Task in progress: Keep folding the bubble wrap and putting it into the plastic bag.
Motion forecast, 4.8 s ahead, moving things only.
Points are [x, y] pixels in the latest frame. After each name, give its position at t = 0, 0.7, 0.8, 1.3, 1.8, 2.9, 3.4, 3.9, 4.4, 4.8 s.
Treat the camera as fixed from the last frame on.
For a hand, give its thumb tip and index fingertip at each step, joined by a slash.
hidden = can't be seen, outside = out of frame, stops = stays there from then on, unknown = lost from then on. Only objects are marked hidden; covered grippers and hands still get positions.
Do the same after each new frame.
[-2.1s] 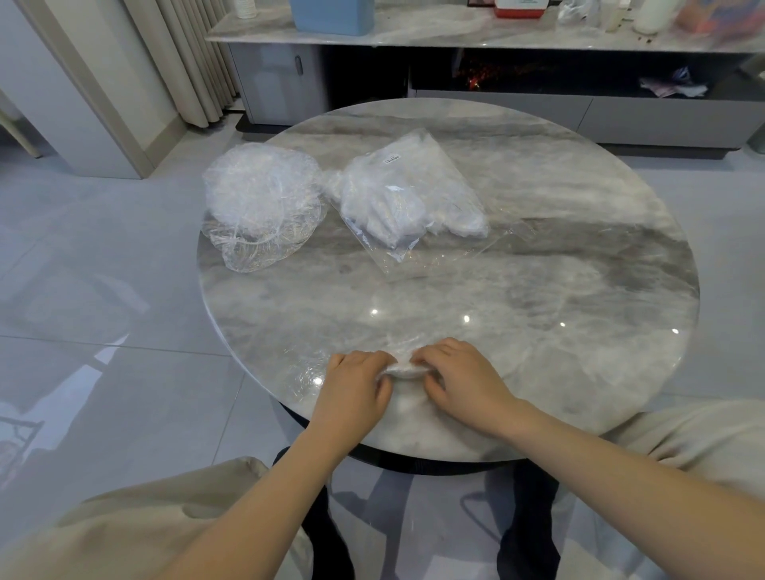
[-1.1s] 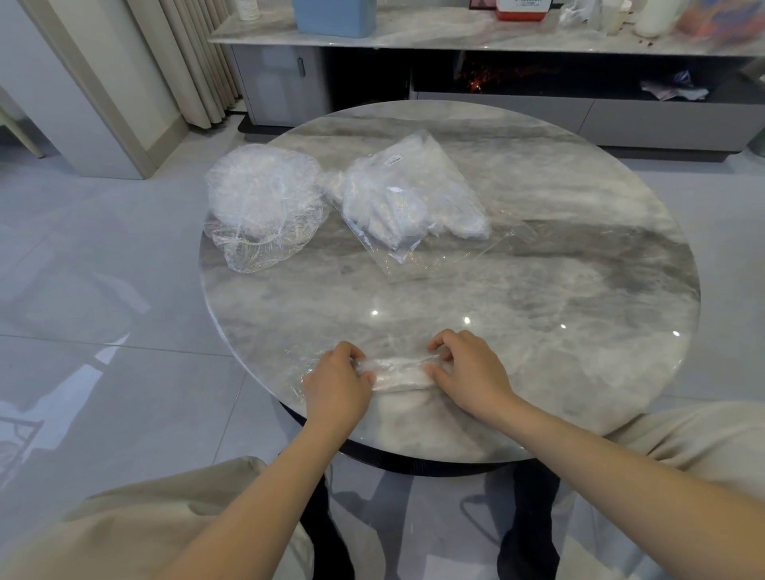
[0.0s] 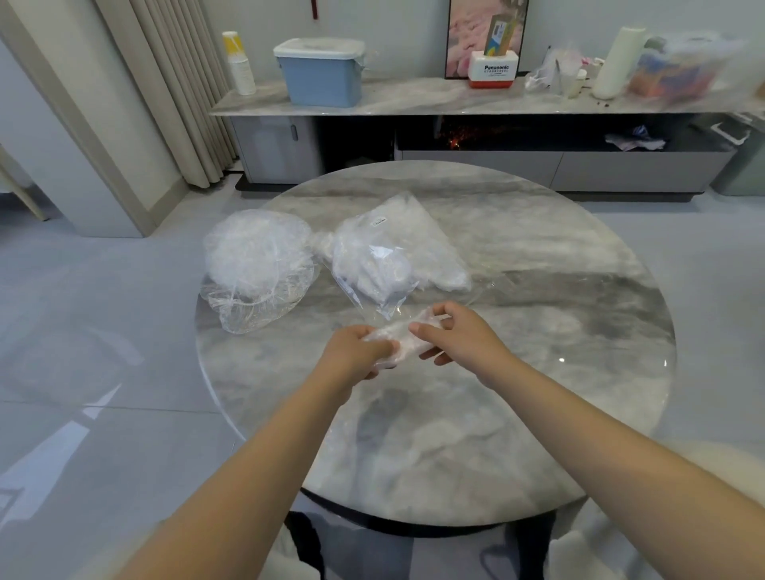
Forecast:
clear plastic wrap piece: [403, 340] [445, 304] [441, 303] [396, 281] [376, 262] hidden hidden hidden hidden hidden
pile of clear plastic wraps: [259, 261] [259, 261] [259, 261] [259, 261] [259, 261] [259, 261] [259, 261] [273, 252] [322, 306] [325, 318]
clear plastic bag with label: [394, 251] [396, 243] [395, 244] [389, 246] [392, 245] [410, 242] stops
left hand: [396, 347]/[391, 343] [414, 298]/[393, 288] [407, 299]/[392, 290] [391, 292]/[386, 293] [383, 293]/[381, 294] [304, 313]/[293, 292] [276, 267]/[252, 237] [288, 275]/[268, 255] [344, 345]/[323, 314] [361, 377]/[343, 345]
right hand: [411, 326]/[422, 319] [480, 297]/[472, 295] [477, 296]/[469, 294] [398, 287]/[396, 274] [383, 265]/[383, 257] [352, 306]/[349, 299] [309, 284]/[307, 264] [300, 283]/[302, 256] [360, 342]/[361, 327] [391, 382]/[379, 344]

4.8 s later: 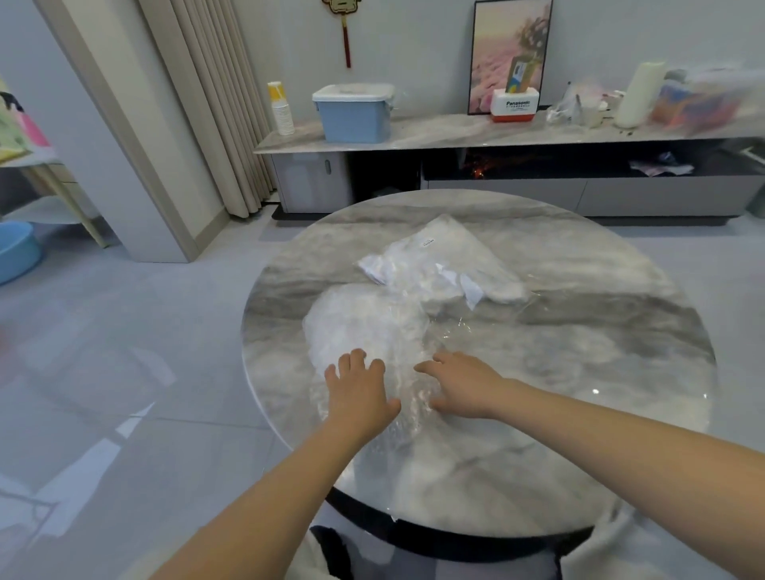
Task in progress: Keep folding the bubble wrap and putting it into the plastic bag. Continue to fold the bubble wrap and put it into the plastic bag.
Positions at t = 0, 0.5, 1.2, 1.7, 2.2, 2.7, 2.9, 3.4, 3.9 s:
clear plastic wrap piece: [373, 413] [382, 421] [437, 438] [446, 431] [441, 429] [444, 450] [445, 456] [437, 450] [428, 453]
left hand: [396, 390]/[379, 359] [411, 426]/[411, 426] [441, 495]/[433, 429] [395, 423]/[390, 441] [390, 412]/[383, 419] [449, 491]/[466, 429] [457, 490]/[472, 433] [439, 463]/[424, 491] [398, 432]/[393, 451]
right hand: [426, 396]/[412, 359] [441, 439]/[416, 400] [487, 423]/[489, 436] [488, 420]/[510, 441] [490, 426]/[500, 419] [484, 458]/[495, 479] [473, 463]/[486, 486] [485, 479]/[452, 463] [445, 451]/[482, 464]

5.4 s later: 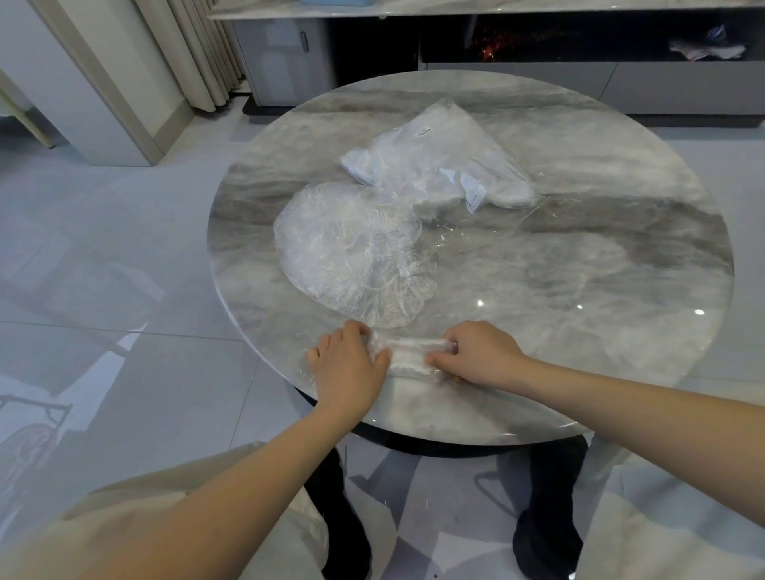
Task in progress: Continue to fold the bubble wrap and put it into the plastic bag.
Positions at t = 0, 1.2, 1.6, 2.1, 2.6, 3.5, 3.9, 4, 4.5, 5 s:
clear plastic wrap piece: [409, 356] [544, 204] [503, 205] [495, 221] [462, 206] [424, 186] hidden hidden hidden hidden
left hand: [384, 340]/[368, 328] [468, 224]/[457, 222] [472, 216]/[448, 205] [461, 223]/[437, 224] [444, 208]/[436, 214] [429, 206]/[421, 208] [424, 221]/[415, 221] [418, 226]/[409, 224] [366, 301]/[366, 292] [419, 310]/[419, 310]
right hand: [427, 353]/[456, 361] [550, 212]/[542, 211] [510, 209]/[511, 207] [508, 231]/[503, 230] [465, 211]/[466, 210] [412, 181]/[426, 188] [453, 213]/[466, 214] [458, 219]/[470, 211] [429, 276]/[428, 258] [437, 331]/[415, 283]

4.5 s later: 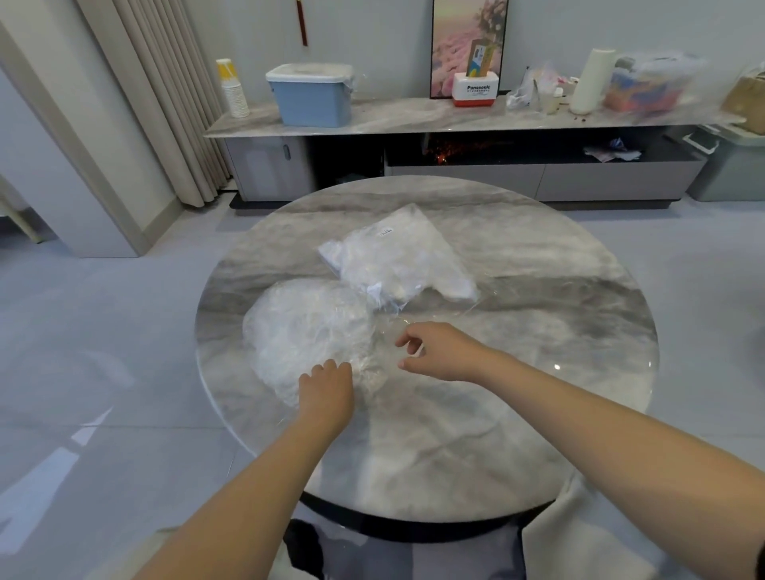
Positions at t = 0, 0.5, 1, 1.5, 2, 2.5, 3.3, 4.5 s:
clear plastic wrap piece: hidden [364, 390] [365, 415] [371, 412] [383, 412] [400, 424] [422, 425] [416, 430]
left hand: [344, 384]/[343, 374] [392, 390]/[392, 390] [391, 452]/[388, 429] [404, 487]/[390, 435] [401, 447]/[390, 473] [362, 409]/[349, 434] [379, 417]/[377, 407] [398, 417]/[412, 434]
right hand: [398, 359]/[397, 342] [409, 410]/[386, 365] [425, 452]/[398, 412] [422, 445]/[425, 446] [405, 444]/[410, 439] [429, 415]/[446, 423] [452, 417]/[464, 428] [454, 447]/[447, 444]

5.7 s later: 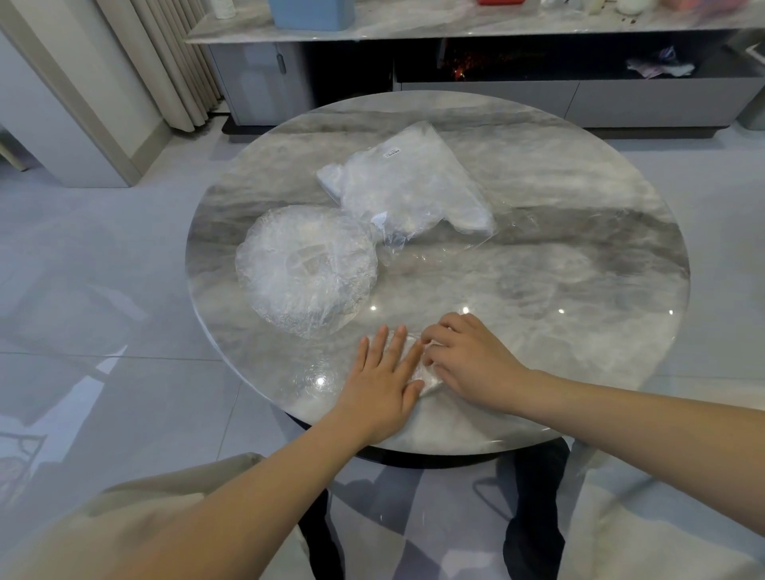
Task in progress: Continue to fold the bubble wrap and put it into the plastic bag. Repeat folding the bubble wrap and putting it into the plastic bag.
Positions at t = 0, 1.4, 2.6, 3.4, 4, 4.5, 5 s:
clear plastic wrap piece: [421, 367] [414, 357] [438, 298] [441, 271] [436, 236] [397, 198] [385, 191]
clear plastic bag with label: [408, 183] [408, 183] [408, 183] [408, 183] [407, 175] [399, 170] [394, 168]
left hand: [427, 379]/[420, 333] [389, 344]/[379, 333] [413, 267]/[392, 270] [423, 242]/[417, 235] [410, 222]/[402, 220] [395, 216]/[397, 217] [393, 210]/[392, 214]
right hand: [438, 370]/[432, 363] [424, 346]/[452, 349] [426, 276]/[462, 275] [430, 263]/[439, 263] [434, 232]/[435, 234] [392, 201]/[393, 190] [377, 191]/[378, 188]

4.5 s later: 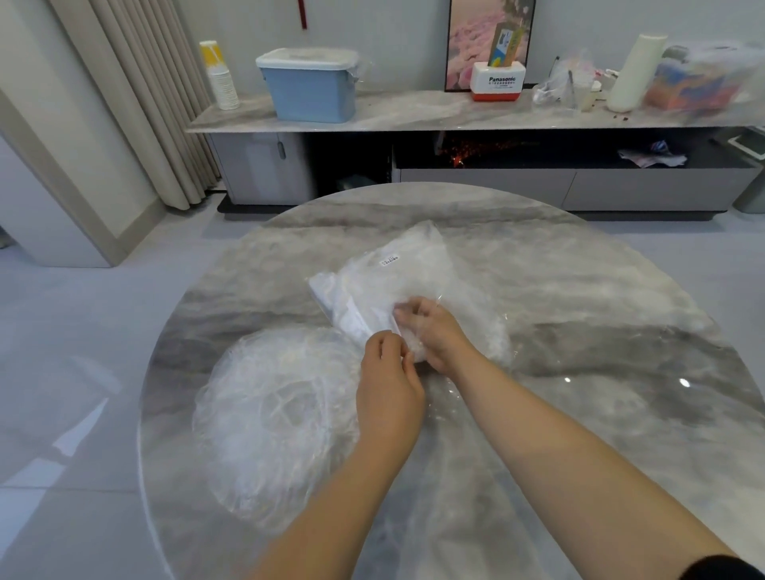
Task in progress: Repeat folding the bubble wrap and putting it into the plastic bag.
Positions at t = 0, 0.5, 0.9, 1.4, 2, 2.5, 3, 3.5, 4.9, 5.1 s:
clear plastic wrap piece: [404, 321] [387, 304] hidden hidden hidden hidden hidden hidden hidden hidden
clear plastic wrap piece: hidden hidden hidden hidden hidden [316, 505] [382, 554] [385, 559] [409, 562] [407, 555]
left hand: [403, 353]/[406, 354] [401, 346]/[399, 351] [406, 372]/[402, 352] [358, 476]/[346, 435] [277, 446]/[286, 444] [336, 475]/[339, 473] outside/[412, 569] outside [354, 508]/[340, 534] [352, 504]/[334, 507]
right hand: [397, 323]/[398, 312] [379, 306]/[380, 299] [420, 354]/[425, 316] [441, 461]/[431, 404] [420, 508]/[404, 459] [428, 519]/[406, 467] outside/[433, 567] outside [441, 534]/[481, 574] [445, 521]/[476, 551]

